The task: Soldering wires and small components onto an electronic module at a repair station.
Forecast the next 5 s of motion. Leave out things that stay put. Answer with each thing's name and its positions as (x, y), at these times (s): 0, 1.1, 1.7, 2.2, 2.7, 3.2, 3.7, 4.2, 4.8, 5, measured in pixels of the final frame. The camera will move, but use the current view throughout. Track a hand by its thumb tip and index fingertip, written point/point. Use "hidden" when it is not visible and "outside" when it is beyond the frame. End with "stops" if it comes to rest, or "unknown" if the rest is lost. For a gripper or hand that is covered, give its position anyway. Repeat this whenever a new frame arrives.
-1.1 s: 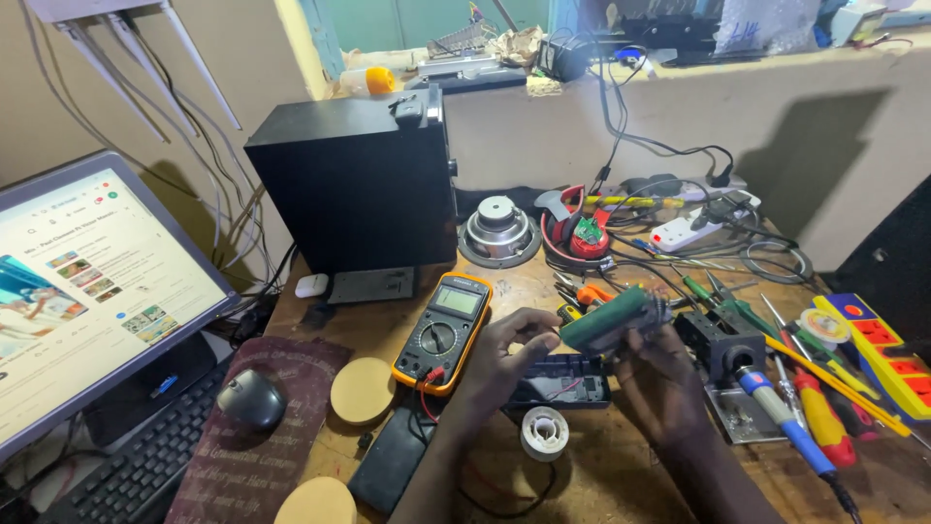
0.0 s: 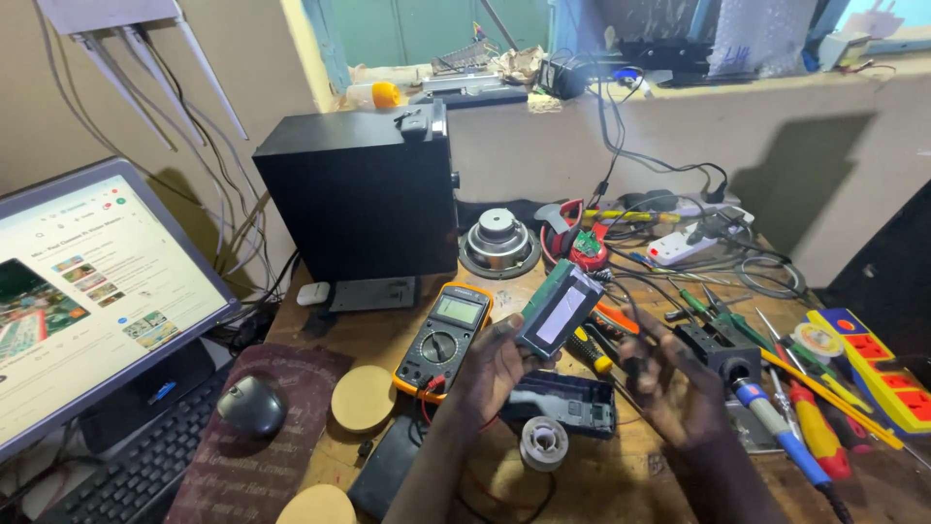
flat battery pack with yellow edges: (560, 310) (572, 332) (571, 344) (502, 321) (501, 341) (493, 339) stops
open black plastic casing: (564, 405) (564, 405) (564, 405) (564, 405) (564, 405) (564, 405) (564, 405) (564, 405) (583, 372) (574, 368)
small component with thin wires: hidden (629, 328) (625, 340) (637, 361) (631, 358) (610, 353) (586, 347) (560, 341) hidden hidden
left hand: (519, 322)/(549, 308) (553, 365)/(533, 335) (580, 391)/(568, 316) (509, 352)/(494, 303) (490, 367)/(506, 319) (626, 389)/(639, 378) (623, 375)/(625, 376) (553, 332)/(574, 323) (596, 379)/(606, 382) (602, 376)/(604, 379)
right hand: (666, 341)/(629, 311) (638, 339)/(621, 354) (597, 348)/(598, 352) (636, 358)/(619, 329) (630, 355)/(616, 337) (615, 349)/(594, 320) (608, 354)/(595, 327) (588, 395)/(583, 345) (603, 415)/(621, 335) (600, 415)/(621, 336)

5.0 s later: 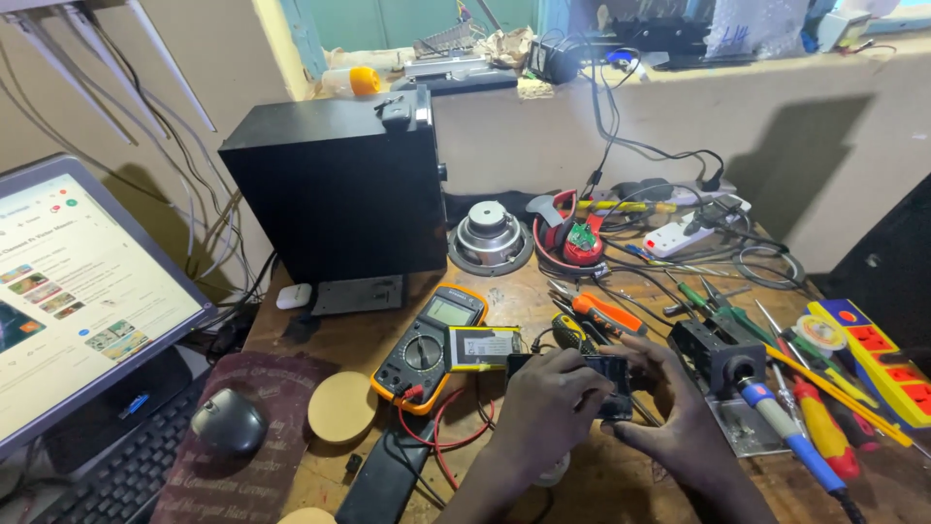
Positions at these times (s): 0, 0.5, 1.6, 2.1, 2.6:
open black plastic casing: (576, 383) (581, 383) (597, 382) (598, 380) (614, 388)
small component with thin wires: hidden hidden (617, 389) (638, 374) (663, 370)
left hand: (604, 386)/(606, 389) (606, 405)/(613, 401) (612, 386)/(611, 379) (616, 390)/(605, 354) (592, 413)/(591, 357)
right hand: (603, 428)/(622, 340) (606, 425)/(626, 341) (634, 392)/(625, 372) (674, 363)/(668, 366) (691, 351)/(688, 351)

